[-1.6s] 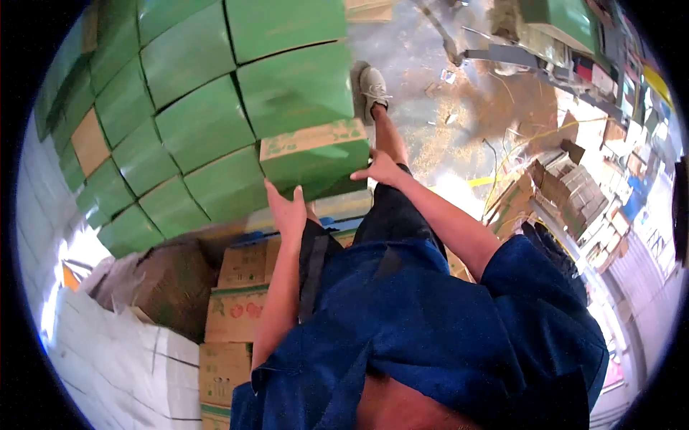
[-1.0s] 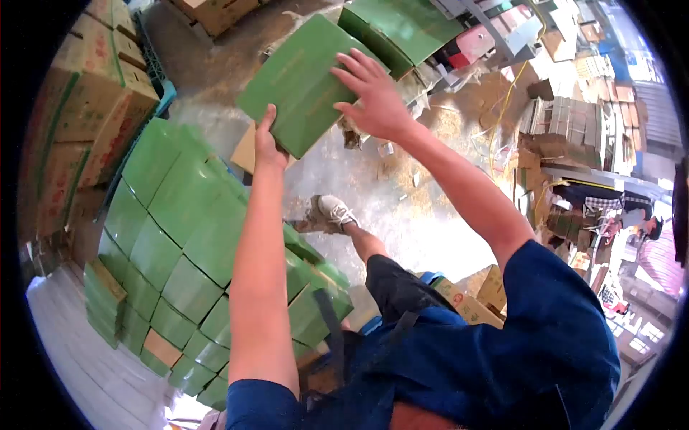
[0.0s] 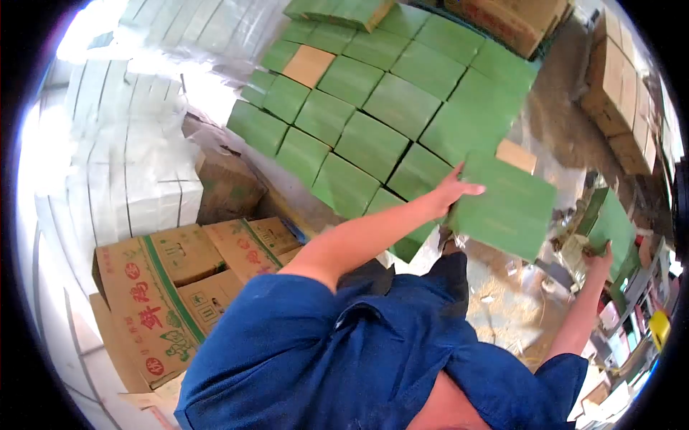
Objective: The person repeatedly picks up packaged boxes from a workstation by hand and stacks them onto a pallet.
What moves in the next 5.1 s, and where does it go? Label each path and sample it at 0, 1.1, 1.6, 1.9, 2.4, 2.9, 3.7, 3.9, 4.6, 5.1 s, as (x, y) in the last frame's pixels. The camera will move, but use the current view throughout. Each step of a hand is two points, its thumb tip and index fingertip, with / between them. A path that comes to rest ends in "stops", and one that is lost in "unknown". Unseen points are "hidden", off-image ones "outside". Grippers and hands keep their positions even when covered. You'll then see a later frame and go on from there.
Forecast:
green carton box: (503, 204) (231, 124) (236, 114) (238, 111) stops
green carton box: (610, 226) (277, 75) (260, 77) (259, 74) (260, 67) stops
green carton box: hidden hidden hidden hidden hidden (615, 240) (573, 200) (523, 188) (345, 164) (282, 112)
green carton box: hidden hidden hidden hidden hidden (633, 269) (615, 248) (619, 250) (615, 235) (347, 46)
left hand: (483, 191)/(475, 165) (219, 137)/(224, 135) (221, 123)/(227, 123) (224, 121)/(230, 120) (229, 131)/(226, 131) (536, 196)/(536, 181) (557, 190)/(554, 186) (498, 179)/(498, 178) (321, 177)/(330, 178) (270, 130)/(273, 131)
right hand: (607, 242)/(600, 242) (282, 66)/(292, 68) (260, 68)/(269, 69) (259, 64)/(269, 67) (343, 129)/(351, 126) (597, 263)/(595, 270) (618, 267)/(611, 261) (620, 269)/(613, 263) (614, 248)/(606, 246) (365, 55)/(362, 62)

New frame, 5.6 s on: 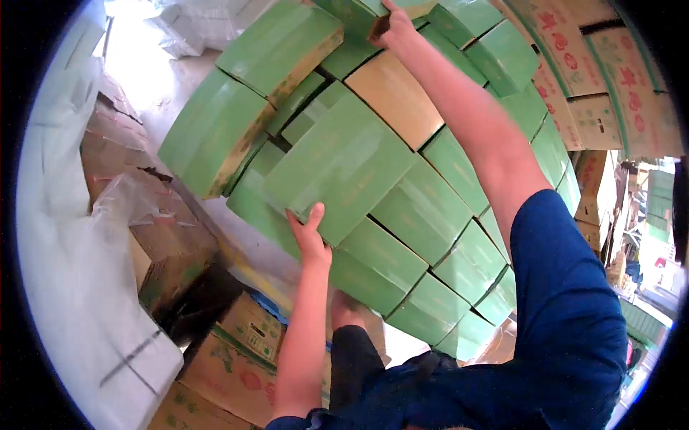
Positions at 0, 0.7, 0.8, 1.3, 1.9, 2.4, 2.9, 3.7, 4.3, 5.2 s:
green carton box: (339, 167) (339, 169) (339, 169) (395, 68) (408, 27) (392, 23) stops
green and tan carton box: (499, 292) (499, 292) (499, 292) (499, 292) (499, 292) (499, 292) (499, 292) (569, 296) (514, 141) (482, 102)
left hand: (320, 207)/(294, 196) (318, 206)/(295, 197) (317, 205)/(295, 194) (385, 86)/(383, 82) (424, 53)/(409, 58) (540, 240)/(542, 223) (515, 243)/(527, 231) (518, 239)/(529, 226) (512, 236)/(513, 223) (514, 233)/(521, 218)
right hand: outside (372, 41)/(377, 52) (384, 82)/(386, 92) (490, 212)/(506, 194) (491, 215)/(506, 198) (517, 246)/(520, 231) (489, 298)/(503, 284) (576, 307)/(577, 299) (546, 153)/(532, 150) (531, 131)/(542, 126)

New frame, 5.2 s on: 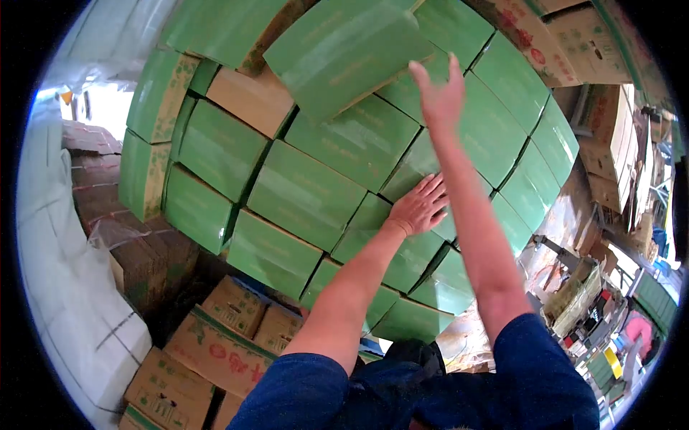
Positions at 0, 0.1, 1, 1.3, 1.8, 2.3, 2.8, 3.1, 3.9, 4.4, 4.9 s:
green and tan carton box: (344, 56) (342, 54) (320, 50) (326, 48) (324, 41) stops
tan carton box: (517, 227) (517, 227) (517, 227) (517, 227) (517, 227) (510, 219) (496, 229) (492, 226) (464, 274) (451, 269) (451, 269)
left hand: (445, 212)/(455, 192) (445, 214)/(453, 194) (448, 215)/(459, 191) (445, 216)/(460, 194) (458, 210)/(472, 193) (459, 212)/(464, 186) (518, 279)/(531, 263) (500, 205)/(483, 192) (482, 279)/(475, 261) (559, 301)/(556, 280) (562, 319)/(561, 298)
right hand: (405, 71)/(442, 56) (403, 49)/(437, 40) (315, 119)/(301, 87) (348, 143)/(347, 106) (509, 274)/(512, 274) (514, 221)/(508, 220) (496, 243)/(490, 239) (496, 245)/(491, 240) (479, 298)/(478, 296) (515, 347)/(512, 341) (526, 357)/(525, 351)

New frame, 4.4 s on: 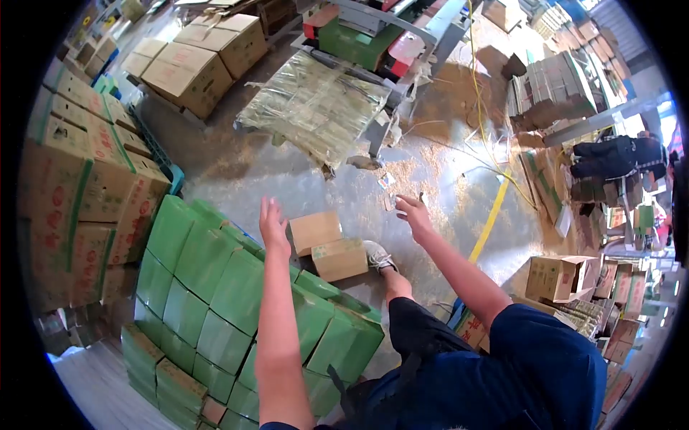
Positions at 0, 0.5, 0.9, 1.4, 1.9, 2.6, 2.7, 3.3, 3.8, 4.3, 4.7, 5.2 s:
green carton box: (355, 43) (355, 43) (355, 43) (355, 43) (355, 43) (235, 187) (225, 241) outside outside outside outside outside
green carton box: hidden hidden hidden hidden (351, 37) (312, 58) (306, 63) (216, 414) (222, 429) stops
left hand: (273, 202)/(266, 200) (284, 198)/(274, 193) (309, 344)/(309, 334) (288, 399)/(289, 387) (267, 207)/(262, 205) (254, 204)/(253, 199) (246, 254)/(244, 240) outside outside outside outside (283, 128)/(277, 136)
right hand: (399, 200)/(397, 198) (410, 178)/(406, 176) (406, 266)/(408, 269) (417, 290)/(424, 294) (381, 82)/(383, 93) (334, 50)/(339, 65) (329, 56)/(333, 71) (223, 414)/(227, 411) outside/(232, 425) (260, 417)/(262, 413) (310, 340)/(311, 332) (385, 71)/(385, 79)

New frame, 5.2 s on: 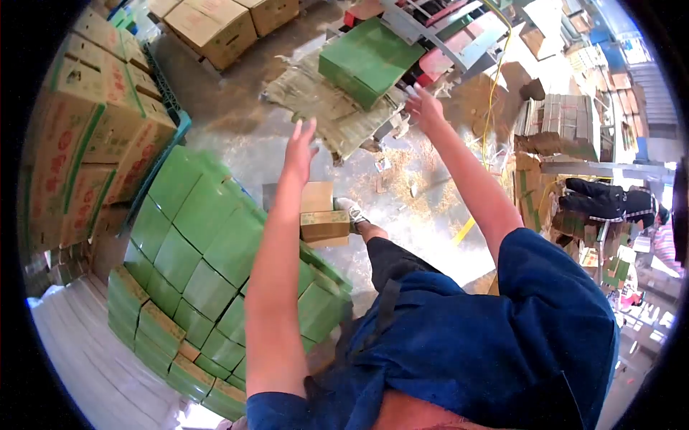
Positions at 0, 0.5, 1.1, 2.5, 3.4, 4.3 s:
green carton box: (368, 60) (355, 64) (306, 111) (250, 406) (238, 393) hidden
green carton box: hidden (409, 32) (372, 50) (199, 380) (195, 369) (195, 369)
green carton box: hidden hidden hidden hidden (261, 247) (303, 109)
left hand: (312, 125)/(301, 124) (330, 92)/(323, 105) (293, 135)/(292, 131) (269, 406)/(269, 403) (262, 396)/(266, 389) (277, 137)/(287, 133)
right hand: (413, 87)/(410, 92) (416, 62)/(413, 69) (378, 65)/(375, 72) (208, 384)/(214, 381) (280, 324)/(285, 321) (381, 63)/(382, 70)

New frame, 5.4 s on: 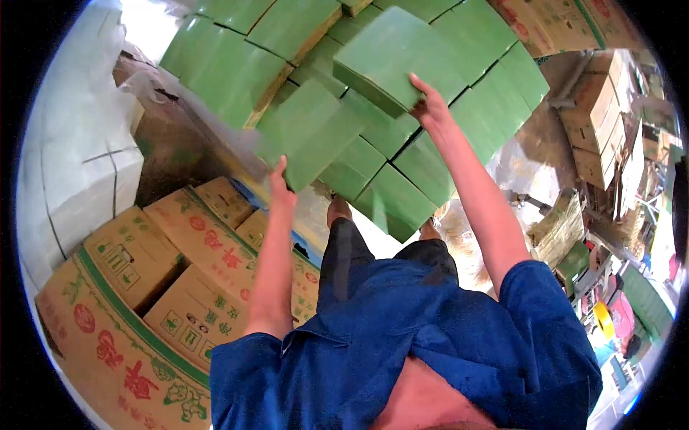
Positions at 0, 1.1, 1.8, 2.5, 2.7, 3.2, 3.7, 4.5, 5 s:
green carton box: (307, 133) (300, 115) (305, 120) stops
green carton box: (396, 61) (352, 57) stops
green carton box: (573, 261) (573, 261) (599, 257) (563, 228) (468, 196) (359, 168) (364, 162) stops
green carton box: hidden hidden (576, 260) (572, 236) (521, 174) (424, 106) stops
left hand: (285, 157)/(291, 152) (287, 142)/(287, 139) (565, 225)/(559, 212) (520, 217)/(510, 197) (416, 204)/(413, 192) (340, 190)/(332, 182) (346, 190)/(335, 182) (329, 101)/(306, 83) (334, 66)/(316, 48)
right hand: (415, 78)/(409, 82) (366, 115)/(374, 110) (566, 276)/(556, 273) (562, 251)/(552, 245) (521, 199)/(514, 195) (427, 143)/(432, 145) (421, 134)/(438, 126) (453, 116)/(471, 106) (435, 119)/(451, 115)

